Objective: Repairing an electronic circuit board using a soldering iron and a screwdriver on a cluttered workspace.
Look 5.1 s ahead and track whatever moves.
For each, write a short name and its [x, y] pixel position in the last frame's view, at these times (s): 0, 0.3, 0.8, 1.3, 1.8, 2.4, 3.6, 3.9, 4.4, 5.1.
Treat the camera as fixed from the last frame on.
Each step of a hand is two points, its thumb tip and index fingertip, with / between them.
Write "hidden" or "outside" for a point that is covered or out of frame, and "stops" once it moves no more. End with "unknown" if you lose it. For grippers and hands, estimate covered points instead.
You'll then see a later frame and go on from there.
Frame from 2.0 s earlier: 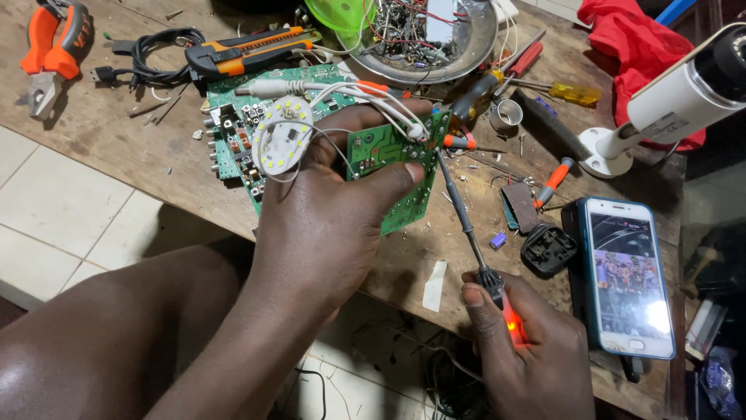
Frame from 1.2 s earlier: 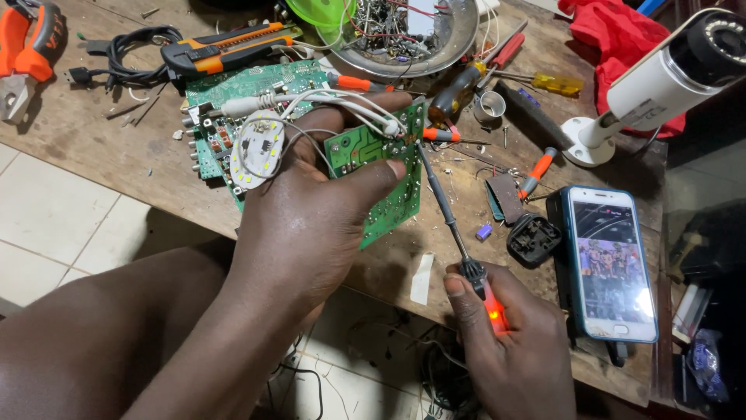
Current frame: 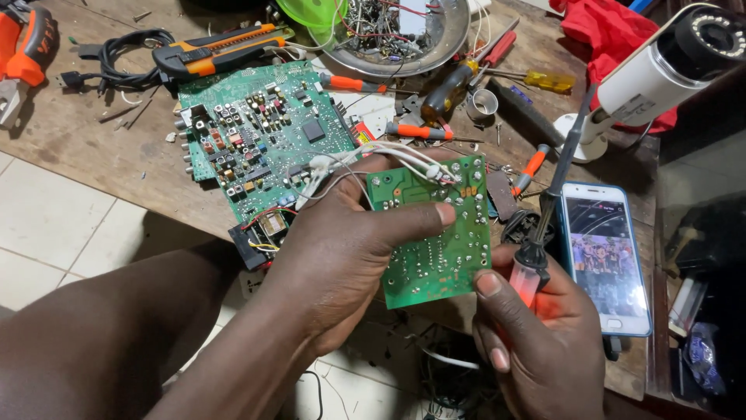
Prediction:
small green circuit board with white wires: [434, 233] [439, 232] [464, 223] [465, 221] [464, 220] [516, 286] [525, 257] [518, 260] [514, 261] [525, 257]
soldering iron with glowing orange handle: [534, 254] [543, 257] [581, 249] [580, 244] [581, 243] [586, 235] [686, 251] [671, 254] [662, 252] [667, 249]
left hand: [437, 221]/[425, 169] [454, 218]/[436, 185] [467, 256]/[473, 224] [468, 253]/[477, 228] [466, 248]/[470, 222] [483, 294]/[490, 266] [497, 291]/[493, 219] [509, 267]/[489, 227] [503, 258]/[488, 226] [498, 254]/[507, 236]
right hand: [487, 284]/[486, 263] [489, 290]/[492, 267] [532, 274]/[527, 253] [536, 272]/[528, 250] [533, 270]/[527, 251] [570, 266]/[536, 243] [591, 269]/[615, 242] [574, 272]/[600, 241] [567, 274]/[590, 240] [581, 270]/[602, 236]

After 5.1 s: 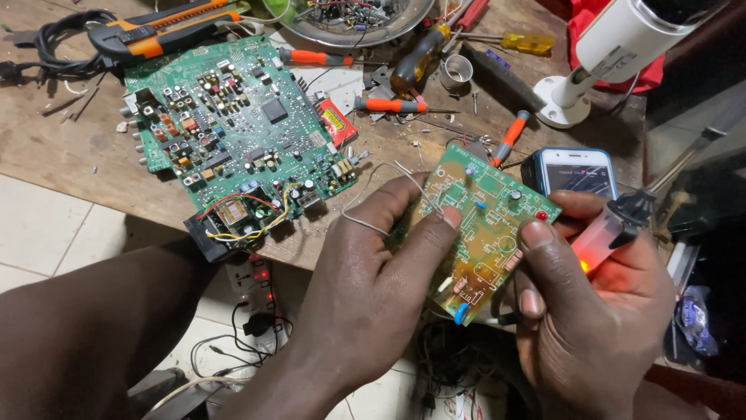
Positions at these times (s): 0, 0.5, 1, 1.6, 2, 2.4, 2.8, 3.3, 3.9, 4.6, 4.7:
small green circuit board with white wires: [480, 229] [482, 228] [438, 229] [476, 217] [482, 207] [490, 203] [503, 215] [518, 206] [424, 143] [338, 113] [327, 116]
soldering iron with glowing orange handle: [631, 210] [633, 210] [566, 210] [556, 209] [589, 203] [580, 203] [586, 212] [594, 220] [550, 220] [449, 240] [447, 241]
left hand: [444, 226]/[461, 207] [448, 241]/[447, 186] [404, 211]/[427, 199] [431, 226]/[430, 165] [365, 161]/[364, 177] [517, 297]/[486, 219] [525, 320]/[500, 205] [524, 315]/[504, 200] [362, 158]/[419, 139] [255, 98]/[349, 100] [243, 97]/[336, 94]
right hand: [541, 239]/[564, 202] [542, 239]/[565, 203] [498, 251]/[503, 209] [513, 244]/[519, 253] [537, 231]/[539, 231] [524, 238]/[522, 229] [538, 240]/[532, 240] [547, 253]/[538, 230] [576, 235]/[488, 213] [441, 269]/[431, 269] [439, 267]/[432, 282]

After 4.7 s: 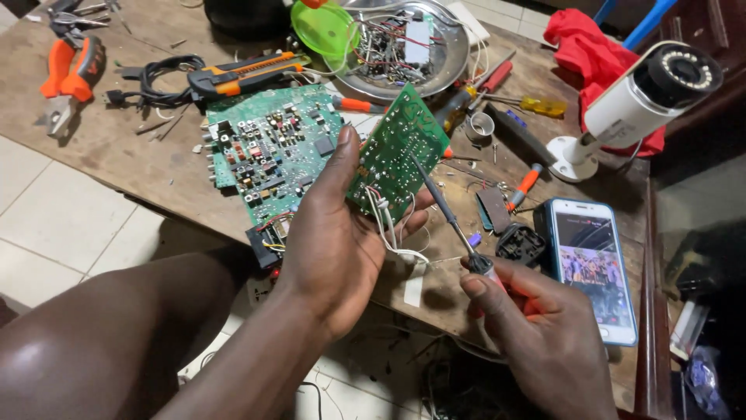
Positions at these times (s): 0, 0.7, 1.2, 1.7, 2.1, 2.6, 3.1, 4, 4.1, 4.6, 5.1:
small green circuit board with white wires: [399, 154] [396, 152] [404, 149] [408, 149] [408, 147] [409, 145] [407, 147] [413, 144] [414, 144] [404, 144] [406, 146]
soldering iron with glowing orange handle: [479, 264] [474, 263] [469, 269] [461, 277] [460, 274] [458, 274] [460, 273] [455, 281] [457, 277] stops
left hand: [344, 137]/[402, 137] [351, 147]/[394, 145] [366, 144]/[408, 151] [370, 144]/[407, 155] [373, 146]/[405, 160] [373, 141]/[406, 160] [373, 144]/[409, 164] [378, 143]/[411, 169] [378, 143]/[411, 166] [365, 135]/[401, 146] [365, 134]/[409, 140]
right hand: [471, 286]/[463, 300] [467, 286]/[455, 278] [458, 289]/[443, 294] [462, 293]/[432, 293] [455, 293]/[434, 288] [453, 294]/[431, 289] [449, 296]/[433, 285] [457, 295]/[424, 299] [451, 295]/[426, 296] [457, 292]/[420, 296] [459, 289]/[424, 298]

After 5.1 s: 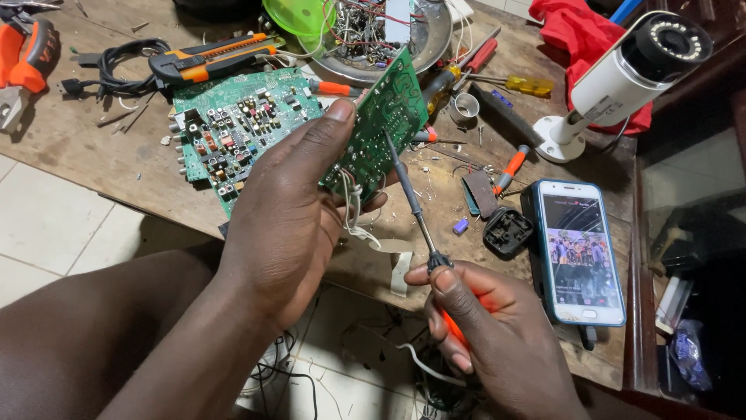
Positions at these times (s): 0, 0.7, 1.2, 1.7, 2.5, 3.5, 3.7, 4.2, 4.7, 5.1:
small green circuit board with white wires: [380, 128] [378, 128] [378, 131] [378, 131] [394, 119] [406, 119] stops
left hand: [334, 116]/[384, 123] [326, 119]/[381, 116] [328, 125]/[377, 119] [332, 123]/[380, 125] [369, 138]/[385, 152] [405, 161]/[399, 145] [408, 165]/[402, 157] [411, 170]/[401, 172] stops
right hand: [443, 277]/[408, 287] [449, 273]/[408, 286] [451, 271]/[411, 286] [451, 272]/[412, 288] [455, 275]/[416, 287] [467, 274]/[415, 291] [467, 274]/[417, 288] [458, 278]/[414, 284] stops

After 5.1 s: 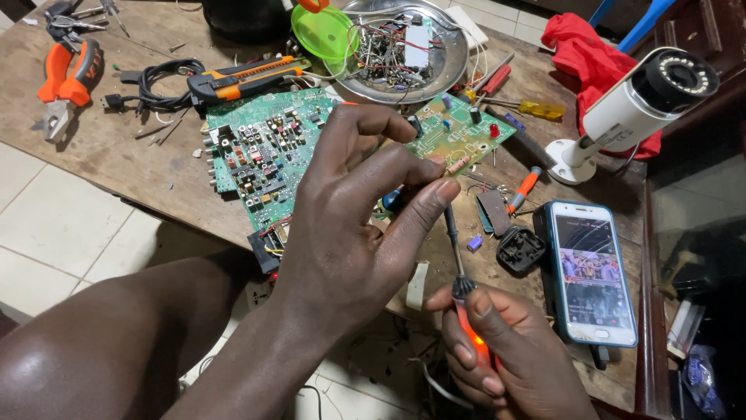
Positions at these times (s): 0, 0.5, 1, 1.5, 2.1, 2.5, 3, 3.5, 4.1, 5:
small green circuit board with white wires: [445, 145] [442, 143] [428, 144] [427, 144] [418, 151] [423, 145] [421, 150] [391, 150] [405, 157] [417, 154]
left hand: [446, 192]/[432, 195] [440, 185]/[433, 187] [390, 147]/[408, 159] [380, 140]/[400, 163] [382, 144]/[400, 177] [391, 145]/[404, 182] [395, 150]/[401, 191] [343, 134]/[393, 145] [363, 141]/[408, 160] [396, 154]/[402, 199]
right hand: [480, 292]/[433, 306] [479, 291]/[434, 309] [485, 290]/[437, 314] [494, 287]/[430, 314] [468, 293]/[438, 316] [476, 294]/[445, 326] [472, 296]/[443, 329] [487, 287]/[458, 322] [475, 292]/[448, 324] [468, 297]/[448, 331]

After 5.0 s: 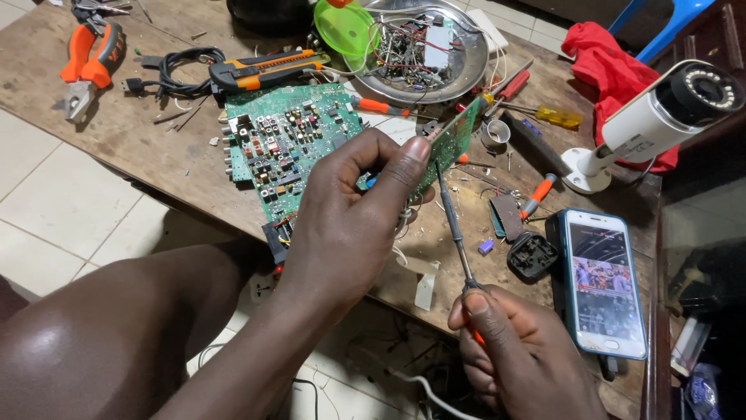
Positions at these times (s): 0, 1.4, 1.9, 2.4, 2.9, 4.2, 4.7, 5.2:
small green circuit board with white wires: [441, 149] [453, 144] [464, 159] [474, 170] [476, 166] [483, 162] [477, 172] [455, 186]
soldering iron with glowing orange handle: [471, 287] [478, 289] [489, 285] [499, 289] [505, 291] [502, 290] [497, 292] [498, 296]
left hand: [420, 149]/[421, 194] [421, 150]/[445, 171] [460, 187]/[449, 178] [477, 221]/[465, 154] [484, 224]/[460, 175] [482, 206]/[463, 168] [437, 188]/[437, 190] [423, 207]/[424, 198]
right hand: [478, 297]/[456, 330] [492, 294]/[460, 324] [492, 295]/[467, 316] [507, 295]/[475, 316] [514, 293]/[481, 315] [505, 296]/[477, 317] [497, 302]/[475, 325] [495, 309]/[482, 328]

